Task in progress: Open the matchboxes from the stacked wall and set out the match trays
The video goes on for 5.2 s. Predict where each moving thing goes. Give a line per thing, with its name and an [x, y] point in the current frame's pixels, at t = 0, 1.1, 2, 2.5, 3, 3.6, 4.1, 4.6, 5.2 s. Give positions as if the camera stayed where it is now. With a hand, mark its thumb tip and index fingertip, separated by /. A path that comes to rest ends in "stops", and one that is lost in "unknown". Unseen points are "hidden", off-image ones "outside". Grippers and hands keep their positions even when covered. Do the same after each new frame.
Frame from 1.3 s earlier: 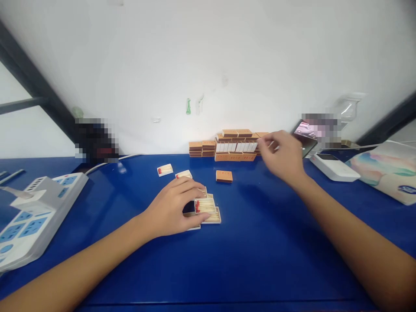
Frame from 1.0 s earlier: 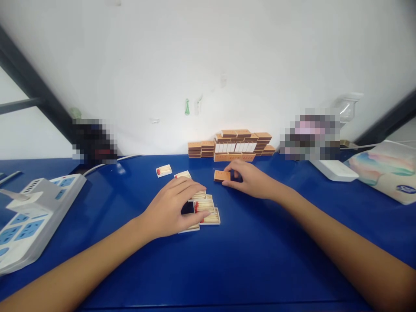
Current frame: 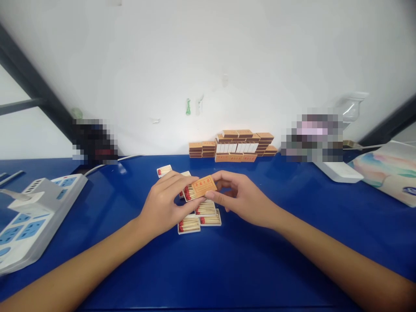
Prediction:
orange matchbox sleeve: [204, 186] [277, 143] stops
white tray of red-tipped matches: [192, 192] [201, 194] [182, 173] [187, 178] [196, 188] [199, 191] [201, 187] [201, 197] [198, 198]
orange matchbox sleeve: hidden hidden hidden hidden [228, 164] [225, 175] [231, 175] [221, 185] [205, 182]
white tray of red-tipped matches: hidden hidden hidden hidden [227, 163] [217, 176] [221, 176] [208, 185] hidden
left hand: [203, 197]/[201, 181] [206, 205]/[204, 187] [185, 178]/[181, 167] [187, 184]/[188, 169] [198, 195]/[198, 178] [200, 198]/[202, 179] [202, 199]/[199, 182] [205, 203]/[204, 177] [203, 194]/[200, 176]
right hand: [206, 194]/[208, 190] [272, 145]/[274, 146] [227, 158]/[224, 157] [203, 152]/[200, 145] [222, 168]/[224, 158] [215, 186]/[214, 170] [224, 181]/[220, 171] [213, 193]/[208, 177] [211, 190]/[210, 182]

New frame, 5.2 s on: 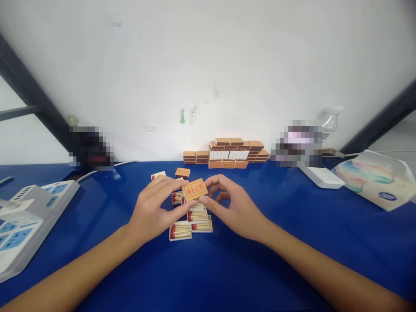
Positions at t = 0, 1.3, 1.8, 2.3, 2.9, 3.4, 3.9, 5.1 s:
orange matchbox sleeve: [194, 190] [258, 143] [266, 151] stops
white tray of red-tipped matches: hidden [189, 190] [193, 198] [194, 198] [196, 203] [196, 197] [209, 191] [209, 191]
orange matchbox sleeve: [183, 172] [183, 172] [183, 172] [183, 172] [183, 172] [183, 172] [183, 172] [198, 187]
left hand: [194, 200]/[191, 184] [192, 200]/[189, 184] [197, 207]/[193, 190] [197, 207]/[196, 190] [198, 213]/[195, 192] [195, 207]/[194, 180] [192, 202]/[190, 183] [192, 204]/[188, 174]
right hand: [201, 197]/[202, 189] [261, 142]/[265, 144] [266, 151]/[268, 150] [261, 155]/[267, 150] [269, 149]/[272, 143] [195, 190]/[195, 194] [198, 176]/[202, 178] [203, 192]/[198, 182]

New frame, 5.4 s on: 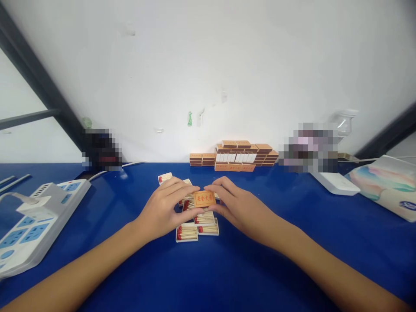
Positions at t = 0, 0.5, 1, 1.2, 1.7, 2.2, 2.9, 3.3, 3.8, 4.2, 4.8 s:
orange matchbox sleeve: [204, 198] [203, 192] [203, 192] [202, 195] [211, 188] [219, 180] [221, 179] [222, 178] [262, 148] [282, 145] [275, 150]
white matchbox tray: hidden hidden [193, 194] [190, 199] [196, 192] [195, 189] [191, 184] [182, 179] [182, 178] [182, 179] [184, 181]
left hand: [202, 209]/[203, 190] [200, 204]/[201, 186] [201, 203]/[201, 186] [202, 206]/[202, 187] [199, 202]/[198, 184] [198, 197]/[195, 181] [193, 188]/[192, 179] [179, 169]/[176, 195] [179, 170]/[174, 195] [179, 171]/[176, 193] [181, 173]/[179, 193]
right hand: [210, 205]/[202, 192] [212, 199]/[209, 185] [209, 190]/[212, 191] [206, 196]/[209, 203] [215, 183]/[217, 197] [223, 176]/[225, 188] [225, 174]/[228, 186] [227, 174]/[231, 187] [265, 147]/[270, 151] [286, 144]/[292, 146] [279, 145]/[282, 141]

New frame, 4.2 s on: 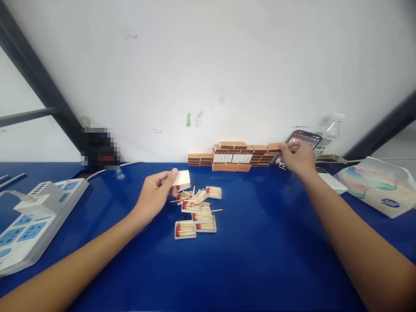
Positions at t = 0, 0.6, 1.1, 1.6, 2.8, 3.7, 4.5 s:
orange matchbox sleeve: [276, 146] [269, 151] [269, 151] hidden hidden hidden hidden
white matchbox tray: [181, 178] [184, 179] [193, 189] [245, 166] [246, 181] stops
bunch of red-tipped matches: [198, 197] [198, 197] [198, 197] [198, 197] [191, 202] [200, 177] [198, 179]
left hand: [179, 171]/[175, 192] [181, 172]/[178, 192] [190, 179]/[195, 181] [190, 189]/[188, 180] [194, 215]/[186, 205] [193, 215]/[193, 200] [192, 216]/[193, 199]
right hand: [280, 146]/[286, 148] [274, 147]/[276, 143] [203, 199]/[197, 185] [250, 175]/[253, 173] [204, 198]/[202, 202] [211, 176]/[211, 178] [199, 180]/[200, 182]

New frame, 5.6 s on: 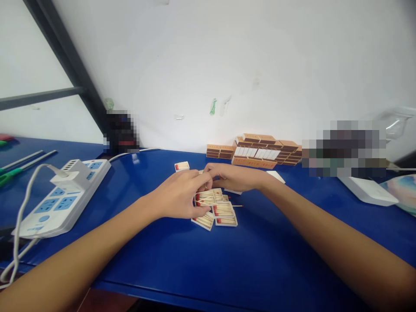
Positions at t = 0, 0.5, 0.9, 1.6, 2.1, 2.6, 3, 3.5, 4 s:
white tray of red-tipped matches: [205, 198] [205, 198] [203, 192] [198, 184] [193, 175] [190, 171] [191, 174] [195, 177] [197, 182]
left hand: [207, 207]/[209, 191] [207, 206]/[209, 191] [205, 203]/[207, 186] [200, 193]/[205, 175] [197, 182]/[198, 166] [191, 176]/[194, 159] [192, 179]/[196, 163] [195, 183]/[202, 164] [197, 191]/[205, 173]
right hand: [209, 184]/[208, 192] [211, 191]/[208, 193] [220, 168]/[219, 171] [217, 193]/[215, 194] [221, 197]/[227, 199] [199, 194]/[201, 196] [225, 164]/[229, 165] [213, 172]/[215, 172] [200, 192]/[205, 188]

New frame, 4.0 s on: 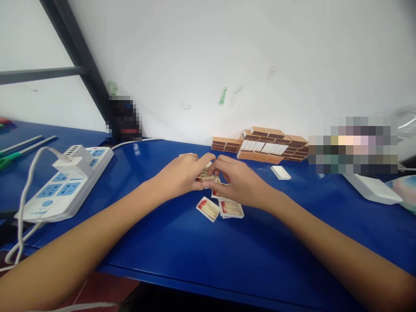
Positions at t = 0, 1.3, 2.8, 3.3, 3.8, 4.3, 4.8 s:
white tray of red-tipped matches: [204, 172] hidden [200, 166] [194, 161] stops
left hand: [203, 182]/[211, 165] [202, 183]/[213, 164] [202, 173]/[206, 151] [195, 166]/[198, 148] stops
right hand: [207, 183]/[212, 179] [210, 179]/[208, 180] [218, 177]/[222, 183] [219, 181]/[213, 182] [216, 179]/[216, 180] [225, 175]/[226, 178] [230, 184]/[229, 185]

